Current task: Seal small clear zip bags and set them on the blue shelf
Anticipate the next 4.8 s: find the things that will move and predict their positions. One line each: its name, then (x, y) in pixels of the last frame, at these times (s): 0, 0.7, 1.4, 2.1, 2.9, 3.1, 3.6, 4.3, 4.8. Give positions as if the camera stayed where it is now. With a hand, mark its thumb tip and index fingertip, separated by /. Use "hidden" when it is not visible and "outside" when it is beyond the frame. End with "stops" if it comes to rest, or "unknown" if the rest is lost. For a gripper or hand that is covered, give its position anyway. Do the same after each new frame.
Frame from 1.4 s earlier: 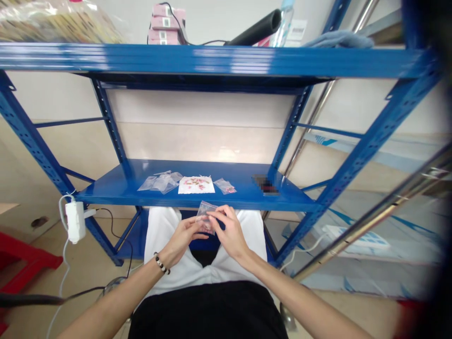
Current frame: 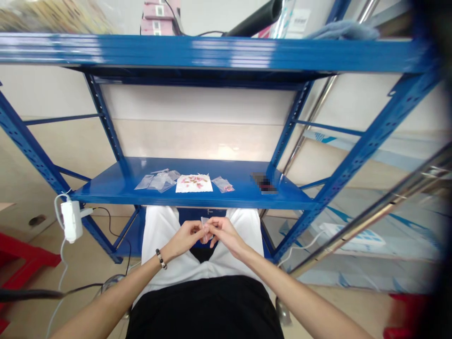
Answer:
left hand: (210, 229)/(207, 239) (207, 229)/(203, 240) (206, 226)/(204, 234) (205, 229)/(203, 237) (206, 228)/(204, 235) (206, 226)/(204, 235) (206, 222)/(205, 232) (205, 229)/(205, 237) (201, 232)/(198, 238)
right hand: (204, 225)/(204, 230) (202, 224)/(204, 227) (202, 224)/(203, 226) (205, 227)/(202, 231) (208, 229)/(204, 218) (209, 228)/(203, 215) (205, 223)/(204, 221) (206, 229)/(204, 231) (210, 227)/(210, 224)

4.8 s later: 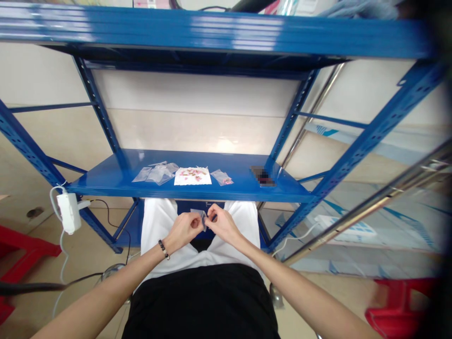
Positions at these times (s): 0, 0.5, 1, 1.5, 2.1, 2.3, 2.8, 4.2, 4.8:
small clear zip bag: (201, 218) (204, 212) (203, 207) (201, 202) (187, 160) (185, 163) (185, 164) (185, 163) (174, 155)
left hand: (200, 223)/(197, 229) (198, 207)/(197, 206) (199, 210)/(200, 210) (196, 207)/(195, 206) (180, 159)/(181, 160) (178, 160)/(182, 162) (176, 162)/(182, 165) (179, 161)/(184, 163) (166, 152)/(167, 151)
right hand: (209, 219)/(209, 216) (211, 211)/(211, 207) (212, 207)/(213, 202) (215, 205)/(217, 194) (215, 206)/(217, 198) (215, 207)/(217, 198) (217, 207)/(218, 198) (216, 209)/(215, 202) (216, 209)/(214, 202)

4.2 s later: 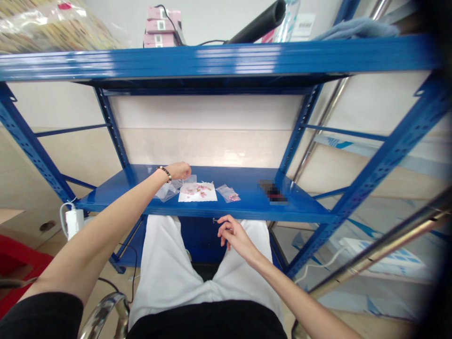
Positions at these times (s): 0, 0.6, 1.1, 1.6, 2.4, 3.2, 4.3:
small clear zip bag: (189, 180) (178, 171) (156, 184) hidden hidden hidden hidden
small clear zip bag: (227, 192) (227, 192) (227, 192) (227, 193) (223, 190) (202, 245) (207, 237)
left hand: (183, 177)/(188, 179) (170, 169)/(171, 168) (153, 178)/(154, 179) (149, 179)/(154, 177) (206, 235)/(213, 229) (206, 247)/(211, 241) (197, 228)/(196, 225)
right hand: (221, 231)/(220, 223) (221, 231)/(219, 222) (220, 225)/(220, 218) (235, 194)/(233, 193) (229, 192)/(227, 194) (210, 237)/(209, 236) (216, 233)/(218, 234)

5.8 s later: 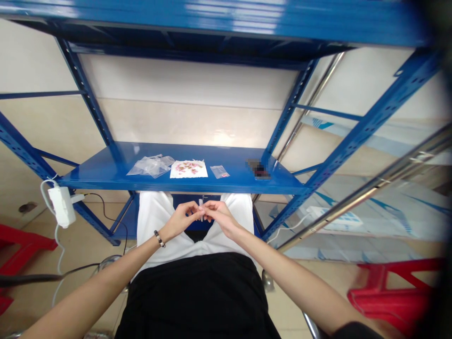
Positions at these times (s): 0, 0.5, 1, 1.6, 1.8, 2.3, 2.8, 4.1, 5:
small clear zip bag: (201, 209) (199, 207) (199, 215) (200, 215) (200, 208) (201, 202) (202, 200) (184, 154) (183, 154)
left hand: (204, 211)/(202, 215) (201, 209)/(202, 216) (194, 214)/(194, 219) (195, 211)/(194, 217) (193, 201)/(194, 202) (195, 203)/(194, 203) (196, 204)/(195, 202) (178, 151)/(182, 153) (180, 151)/(181, 151)
right hand: (200, 207)/(201, 210) (200, 206)/(200, 211) (203, 214)/(203, 215) (206, 212)/(203, 201) (208, 208)/(205, 196) (211, 201)/(213, 184) (213, 196)/(219, 183) (212, 195)/(217, 186) (210, 199)/(212, 191)

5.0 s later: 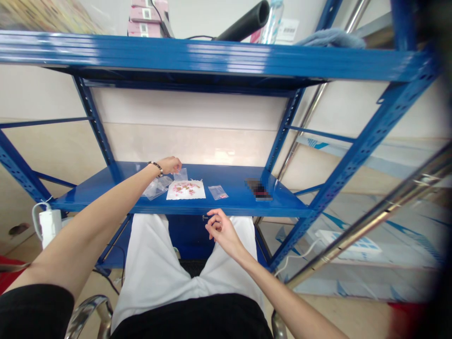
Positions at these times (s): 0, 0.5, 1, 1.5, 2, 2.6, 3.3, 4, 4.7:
small clear zip bag: (180, 175) (182, 173) (181, 175) (180, 175) (181, 174) (179, 175) (179, 173) (160, 164) (153, 186)
left hand: (177, 172)/(179, 172) (174, 167)/(178, 170) (176, 171)/(178, 173) (175, 171)/(178, 172) (172, 170)/(179, 171) (172, 169)/(178, 171) (172, 167)/(177, 167) (151, 162)/(151, 160) (155, 191)/(157, 183)
right hand: (206, 225)/(209, 215) (205, 226)/(208, 216) (205, 226)/(207, 216) (205, 227)/(207, 216) (206, 225)/(209, 212) (207, 226)/(209, 214) (204, 201)/(204, 191) (206, 181)/(206, 173) (222, 187)/(219, 188)

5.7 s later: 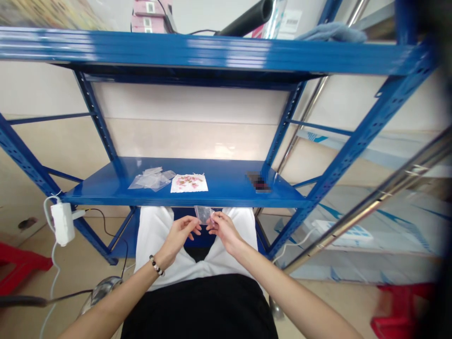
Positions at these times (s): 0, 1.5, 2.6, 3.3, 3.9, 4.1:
small clear zip bag: (204, 214) (194, 234) (195, 235) (198, 230) (199, 231) (199, 226)
left hand: (198, 220)/(200, 224) (199, 228)/(197, 230) (200, 226)/(197, 230) (199, 229)/(198, 231) (195, 235)/(195, 238) (191, 231)/(193, 233)
right hand: (211, 216)/(211, 217) (195, 227)/(196, 228) (197, 227)/(196, 228) (200, 229)/(199, 231) (201, 234)/(201, 233) (204, 229)/(206, 228)

